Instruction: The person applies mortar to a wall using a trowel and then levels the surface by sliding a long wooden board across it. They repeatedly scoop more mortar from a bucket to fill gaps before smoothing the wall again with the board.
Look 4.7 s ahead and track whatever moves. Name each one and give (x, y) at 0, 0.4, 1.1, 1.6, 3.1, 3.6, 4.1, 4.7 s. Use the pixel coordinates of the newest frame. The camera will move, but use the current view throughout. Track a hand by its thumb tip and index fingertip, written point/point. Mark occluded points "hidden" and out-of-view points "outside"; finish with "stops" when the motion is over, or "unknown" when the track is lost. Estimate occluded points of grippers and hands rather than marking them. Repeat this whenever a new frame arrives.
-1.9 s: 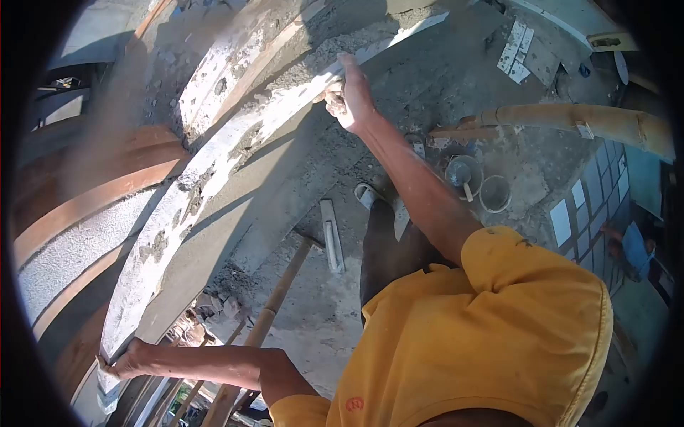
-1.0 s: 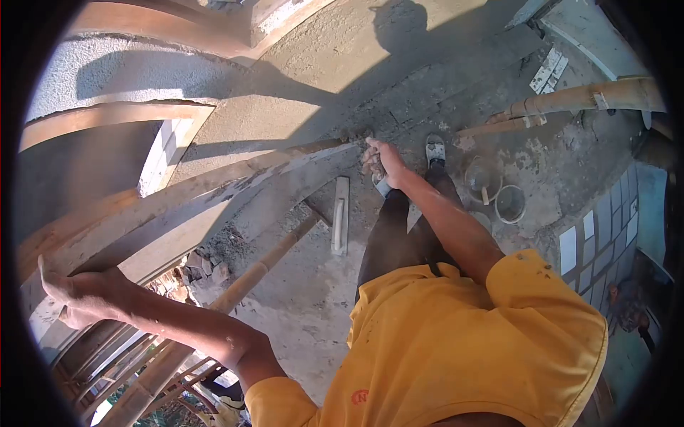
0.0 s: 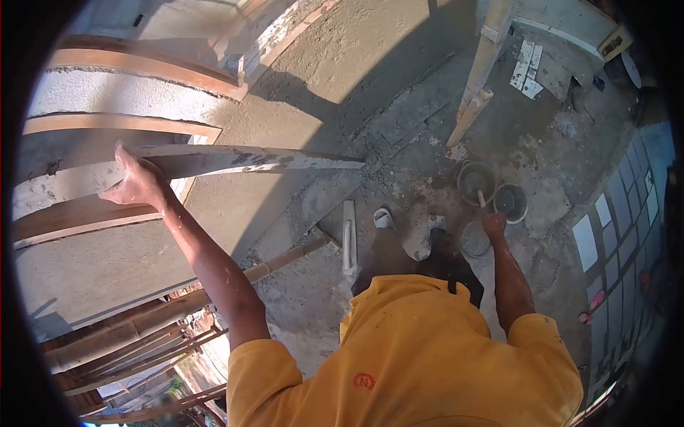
long mortar-stained board: (203, 160) (201, 179) (169, 241) (199, 174) (317, 200) stops
grey mortar bucket: (476, 183) (476, 183) (476, 183) (476, 183) (476, 183) (476, 183) (476, 183) (456, 186)
left hand: (120, 143)/(106, 160) (117, 177)/(110, 193) (118, 239)/(110, 247) (129, 154)/(126, 160) (292, 233)/(291, 233) (360, 203)/(359, 203) (436, 198)/(432, 197) (445, 191)/(445, 189)
right hand: (485, 220)/(488, 224) (485, 327)/(488, 327) (468, 255)/(468, 255) (480, 265)/(480, 264) (436, 312)/(438, 313) (447, 316)/(443, 318) (482, 204)/(486, 204) (475, 205)/(475, 199)

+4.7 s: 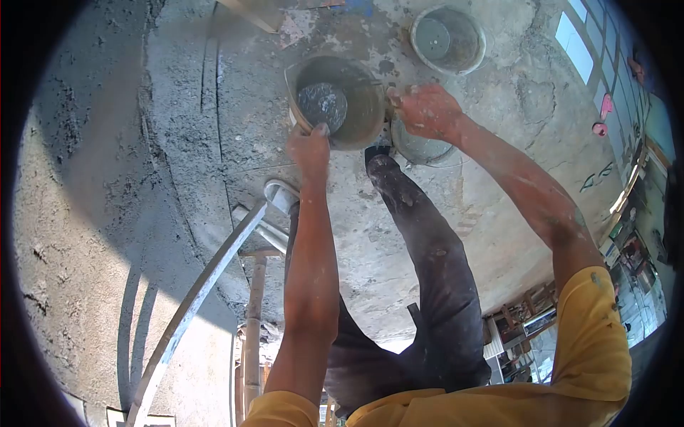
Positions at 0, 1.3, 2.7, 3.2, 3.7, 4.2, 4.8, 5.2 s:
pointed trowel with wooden handle: (391, 97) (210, 135) (231, 178) (220, 203) (204, 146) (320, 182) (344, 179) (302, 121)
grey mortar bucket: (335, 102) (240, 214) (258, 208) (259, 211) (265, 208) (269, 196) (258, 183) (263, 188)
left hand: (322, 125)/(319, 121) (247, 238)/(250, 235) (260, 230)/(262, 233) (259, 228)/(261, 226) (266, 229)/(268, 227) (278, 220)/(278, 221) (272, 211)/(271, 209) (274, 214)/(275, 212)
right hand: (405, 113)/(396, 99) (196, 149)/(200, 136) (219, 181)/(233, 173) (212, 207)/(217, 196) (179, 172)/(189, 163) (297, 183)/(311, 189) (348, 195)/(359, 191) (298, 151)/(306, 146)

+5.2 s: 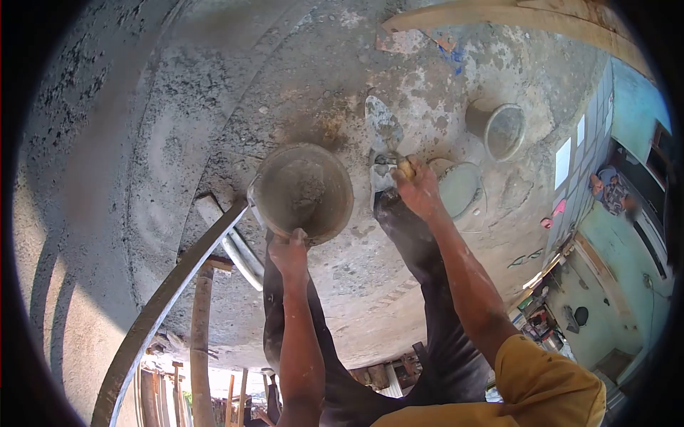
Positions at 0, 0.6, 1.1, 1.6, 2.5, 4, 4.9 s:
pointed trowel with wooden handle: (390, 139) (212, 81) (223, 134) (205, 98) (244, 82) (456, 209) (442, 213)
grey mortar bucket: (303, 193) (272, 202) (244, 189) (268, 200) (251, 184) (398, 120) (398, 120)
grey mortar bucket: (498, 129) (498, 129) (498, 129) (498, 129) (498, 129) (498, 136) (479, 165)
left hand: (300, 231)/(299, 229) (270, 236)/(271, 237) (249, 226)/(251, 226) (266, 234)/(267, 237) (257, 222)/(257, 225) (501, 118)/(497, 100) (498, 142)/(481, 126)
right hand: (392, 172)/(396, 170) (210, 90)/(216, 80) (247, 123)/(250, 102) (195, 106)/(203, 109) (236, 90)/(243, 76) (460, 230)/(447, 228) (444, 233)/(433, 230)

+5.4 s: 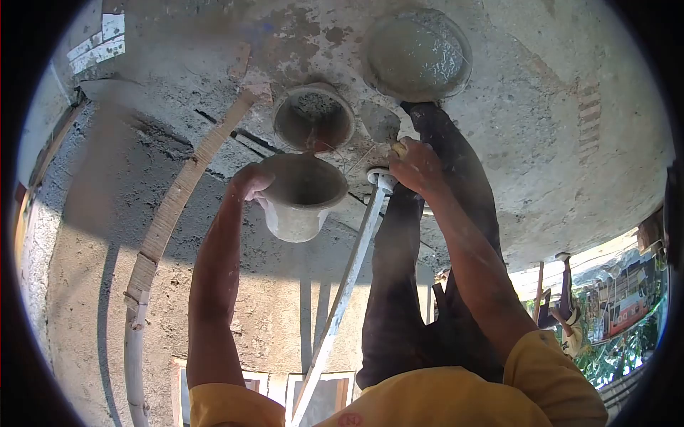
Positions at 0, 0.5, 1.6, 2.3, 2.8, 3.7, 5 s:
pointed trowel with wooden handle: (386, 130) (528, 183) (528, 339) (557, 314) (580, 305) (605, 294) (626, 280)
grey mortar bucket: (299, 194) (300, 239) hidden (632, 311) (636, 324) (651, 276) (654, 276)
left hand: (270, 182)/(276, 185) (268, 280)/(267, 275) (611, 386)/(606, 391) (627, 307)/(625, 307) (632, 323)/(632, 319) (650, 274)/(651, 270) (655, 274)/(655, 271)
right hand: (394, 152)/(402, 148) (521, 218)/(522, 215) (527, 342)/(522, 341) (560, 313)/(558, 311) (578, 306)/(575, 307) (605, 297)/(602, 296) (627, 282)/(626, 281)

